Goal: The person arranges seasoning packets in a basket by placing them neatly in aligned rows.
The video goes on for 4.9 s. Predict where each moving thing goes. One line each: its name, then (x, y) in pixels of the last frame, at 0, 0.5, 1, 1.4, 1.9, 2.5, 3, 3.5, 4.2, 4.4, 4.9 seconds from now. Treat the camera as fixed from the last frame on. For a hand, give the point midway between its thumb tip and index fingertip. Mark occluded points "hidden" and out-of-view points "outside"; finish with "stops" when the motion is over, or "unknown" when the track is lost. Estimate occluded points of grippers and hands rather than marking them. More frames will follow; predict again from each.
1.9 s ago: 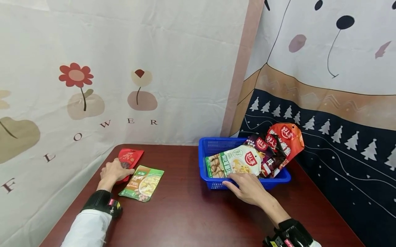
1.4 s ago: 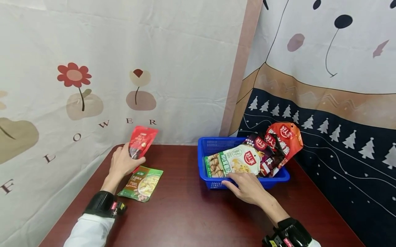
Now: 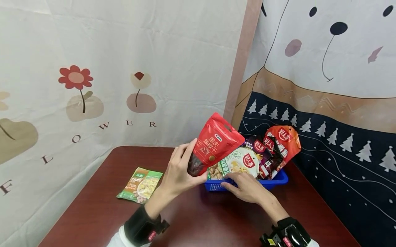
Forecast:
red dried chili packet: (213, 145) (213, 143) (217, 146) (219, 148) (220, 147) (247, 137) (248, 136) (244, 138) (230, 142) (227, 144) (223, 146)
left hand: (203, 156) (202, 156) (207, 158) (208, 159) (209, 161) (213, 167) (220, 183) stops
right hand: (224, 184) (229, 143) (224, 142) (226, 144) (229, 141) (263, 130) (265, 129) (258, 130) (239, 138) (237, 139) (233, 141)

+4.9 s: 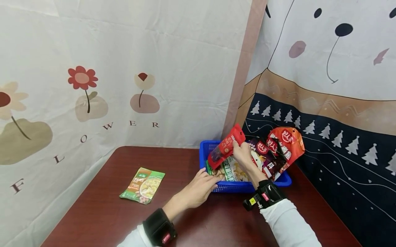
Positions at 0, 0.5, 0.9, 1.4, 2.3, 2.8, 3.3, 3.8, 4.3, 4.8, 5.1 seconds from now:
red dried chili packet: (226, 147) (224, 149) (224, 149) (227, 154) (228, 158) stops
left hand: (221, 184) (222, 184) (221, 184) (221, 185) (221, 184) (221, 184) (220, 185) (218, 184) (187, 168) (158, 167) (153, 173)
right hand: (235, 142) (233, 145) (236, 146) (242, 153) (248, 151) (233, 161) (226, 181) (225, 186) stops

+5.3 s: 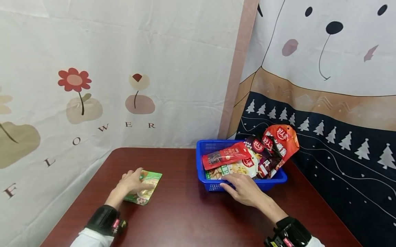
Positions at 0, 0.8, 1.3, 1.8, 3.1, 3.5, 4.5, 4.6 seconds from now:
green and orange seasoning packet: (141, 187) (146, 184) (147, 180) (160, 167) (190, 165) (193, 167) (197, 169) (200, 167)
left hand: (148, 180) (146, 175) (145, 171) (159, 160) (190, 157) (193, 159) (199, 163) (199, 161)
right hand: (222, 184) (222, 185) (222, 184) (222, 184) (216, 160) (209, 157) (209, 164) (212, 162)

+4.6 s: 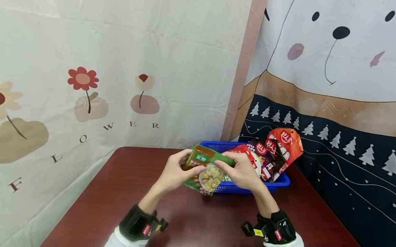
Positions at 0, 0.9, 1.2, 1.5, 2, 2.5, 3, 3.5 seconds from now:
green and orange seasoning packet: (207, 169) (243, 146) (240, 147) (234, 157) (226, 164) (226, 164) (224, 168) (225, 172)
left hand: (203, 162) (221, 185) stops
right hand: (217, 164) (256, 143) (252, 145) (246, 149) (235, 161) (236, 161) (236, 172) (242, 174)

